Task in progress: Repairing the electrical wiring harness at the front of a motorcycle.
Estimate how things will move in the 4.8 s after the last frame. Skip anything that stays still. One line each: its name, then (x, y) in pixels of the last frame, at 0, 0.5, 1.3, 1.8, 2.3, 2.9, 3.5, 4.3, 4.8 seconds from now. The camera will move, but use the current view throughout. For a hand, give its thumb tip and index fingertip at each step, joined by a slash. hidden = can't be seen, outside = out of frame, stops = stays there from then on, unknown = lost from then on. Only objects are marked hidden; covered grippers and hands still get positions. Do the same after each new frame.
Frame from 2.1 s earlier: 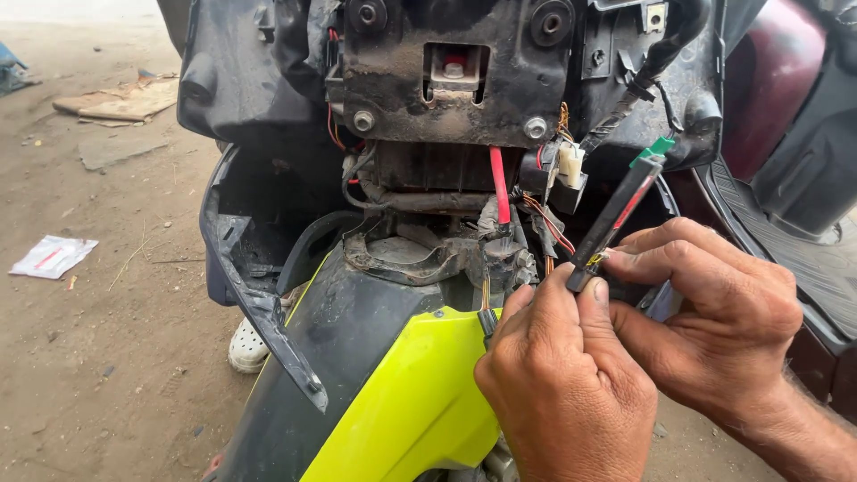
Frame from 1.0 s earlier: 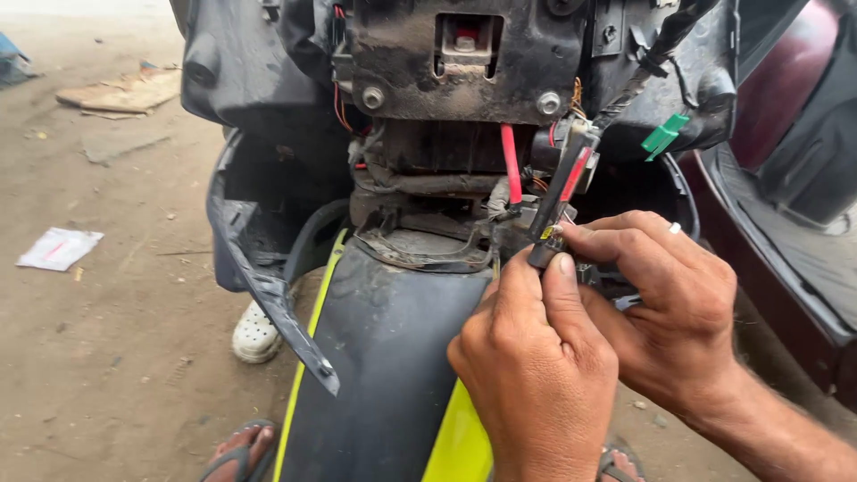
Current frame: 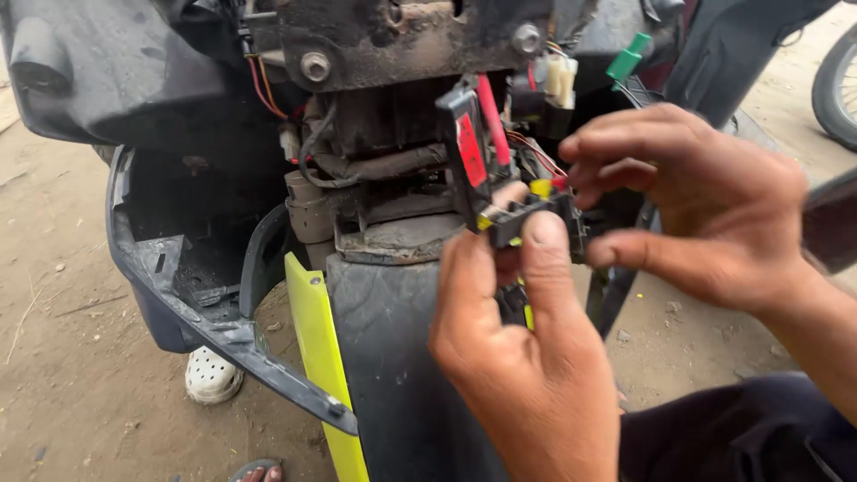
black fuse box with red label and orange wires: (506, 194) (547, 181) (627, 219) (662, 202) (672, 258) (670, 184) (560, 294) (461, 306) (482, 298)
left hand: (538, 215)/(524, 193) (539, 212)/(529, 204) (517, 216)/(558, 201) (529, 187)/(590, 186) (650, 178)/(602, 207) (681, 228)/(598, 239) (590, 247)/(567, 223) (479, 273)/(493, 270) (476, 283)/(490, 266)
right hand: (591, 255)/(586, 140) (556, 226)/(571, 185) (669, 232)/(594, 237) (656, 243)/(582, 242) (612, 300)/(570, 289) (618, 260)/(592, 272) (702, 234)/(574, 237) (652, 234)/(603, 201) (650, 233)/(611, 204)

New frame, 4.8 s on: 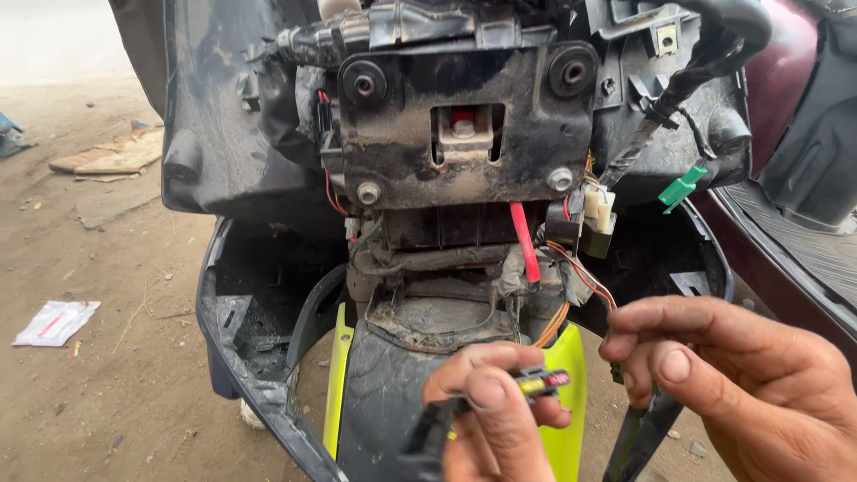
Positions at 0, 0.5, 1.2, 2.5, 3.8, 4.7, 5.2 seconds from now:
black fuse box with red label and orange wires: (489, 399) (595, 428) (622, 466) (632, 434) (655, 377) (548, 370) (529, 352)
left hand: (479, 390)/(504, 363) (639, 407)/(574, 328) (662, 437)/(579, 311) (633, 449)/(568, 425) (611, 431)/(596, 401) (536, 384)/(537, 364) (511, 375)/(501, 340)
right hand: (666, 360)/(632, 319) (630, 408)/(578, 374) (630, 433)/(561, 392) (641, 407)/(616, 413) (812, 359)/(801, 240) (561, 428)/(592, 324) (538, 418)/(583, 273)

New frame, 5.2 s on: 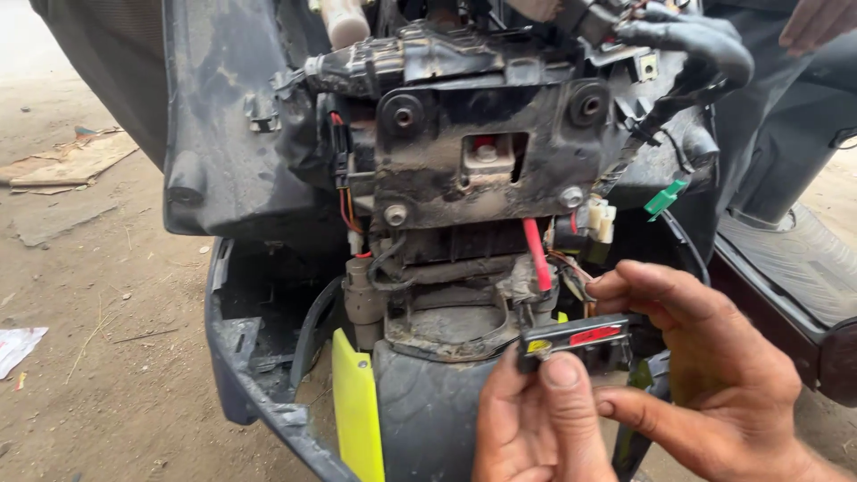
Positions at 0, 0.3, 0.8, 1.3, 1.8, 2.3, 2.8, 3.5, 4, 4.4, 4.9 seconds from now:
black fuse box with red label and orange wires: (578, 344) (585, 345) (581, 370) (503, 337) (500, 363) (487, 371) (514, 390) (523, 393) (531, 387) (549, 373) (567, 370)
left hand: (560, 368)/(539, 336) (569, 374)/(513, 350) (612, 377)/(568, 356) (480, 376)/(455, 356) (488, 395)/(450, 352) (467, 410)/(439, 378) (491, 418)/(462, 384) (525, 431)/(489, 405) (550, 417)/(514, 414) (562, 402)/(524, 398) (576, 401)/(532, 397)
right hand: (601, 404)/(634, 269) (629, 380)/(661, 294) (616, 369)/(621, 346) (696, 276)/(705, 248) (571, 433)/(567, 367) (597, 398)/(586, 349) (582, 418)/(588, 352) (554, 379)/(564, 335) (578, 357)/(593, 297) (582, 350)/(605, 285) (584, 360)/(611, 297)

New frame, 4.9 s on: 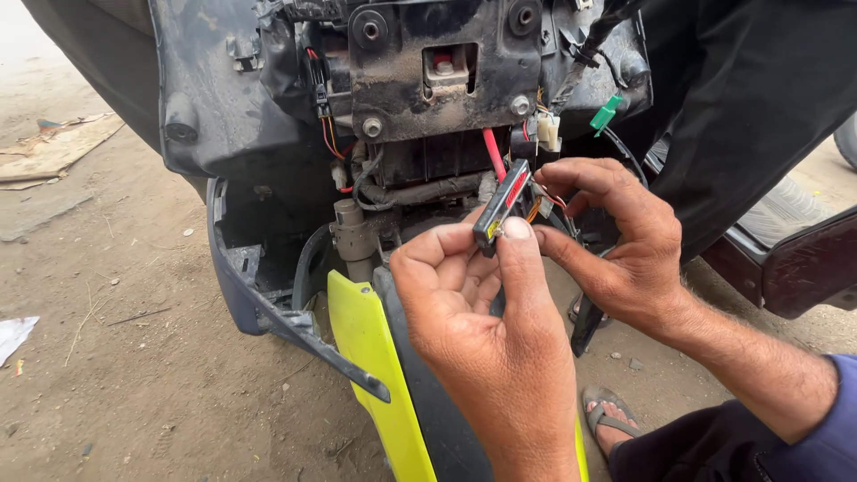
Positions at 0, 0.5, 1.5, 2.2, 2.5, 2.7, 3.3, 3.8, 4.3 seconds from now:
black fuse box with red label and orange wires: (503, 205) (518, 206) (507, 202) (575, 233) (614, 204) (628, 218) (655, 106) (596, 30) (607, 73)
left hand: (511, 226)/(478, 235) (526, 236)/(504, 198) (494, 235)/(474, 221) (537, 226)/(519, 216) (583, 208)/(548, 218) (597, 212)/(588, 245) (602, 205)/(577, 189) (617, 234)/(556, 165) (628, 257)/(577, 181)
right hand: (532, 235)/(548, 170) (533, 249)/(533, 208) (543, 233)/(547, 212) (607, 273)/(587, 219) (639, 249)/(633, 176) (674, 257)/(632, 209) (686, 135)/(659, 75) (621, 54)/(595, 29) (643, 81)/(622, 53)

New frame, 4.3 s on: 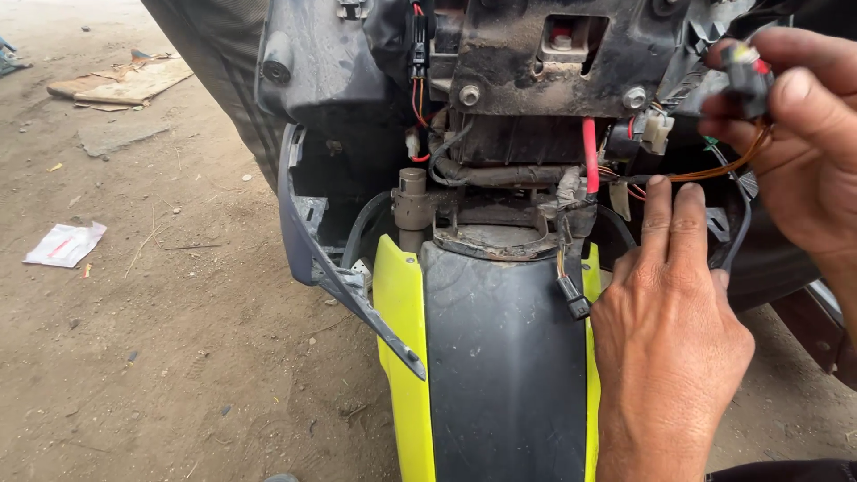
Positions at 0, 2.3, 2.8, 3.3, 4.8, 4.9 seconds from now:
black fuse box with red label and orange wires: (745, 78) hidden hidden hidden (713, 141) (717, 136)
black relay with white connector: (655, 141) (655, 141) (655, 141) (655, 141) (671, 138) (674, 136)
right hand: (790, 93)/(769, 58) (678, 116)/(665, 129) (648, 128)/(634, 113) (729, 202)/(725, 190) (738, 165)/(705, 131) (752, 137)/(699, 120)

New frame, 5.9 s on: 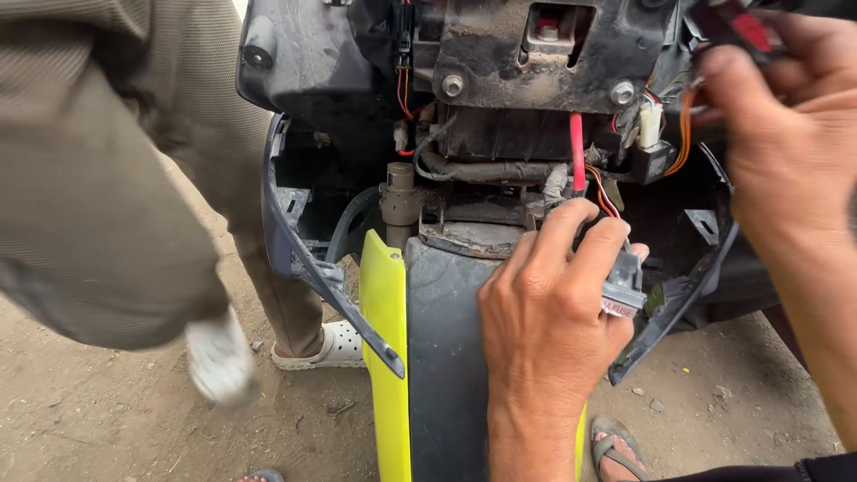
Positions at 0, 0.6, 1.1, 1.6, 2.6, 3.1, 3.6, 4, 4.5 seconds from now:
black fuse box with red label and orange wires: (734, 29) (700, 26) (670, 24) (703, 34) (741, 45) hidden hidden hidden (670, 320)
black fuse box with red and white wires: (620, 284) (575, 299) (574, 298) (575, 299) (553, 261) (672, 223) (680, 150) (686, 97) (693, 36)
black relay with white connector: (649, 145) (649, 145) (649, 145) (649, 145) (649, 145) (649, 145) (649, 145) (677, 94) (620, 120)
left hand: (635, 250)/(614, 225) (579, 285)/(581, 239) (579, 306)/(581, 238) (581, 299)/(582, 239) (589, 242)/(561, 208) (652, 224)/(650, 190) (749, 330)/(743, 323) (718, 118)/(714, 125) (609, 177)/(636, 133)
right hand: (723, 56)/(755, 25) (658, 12)/outside (667, 76)/outside (638, 48)/outside (749, 112)/(743, 106) (721, 196)/(718, 193) (653, 207)/(647, 237) (671, 125)/(659, 135) (663, 56)/outside

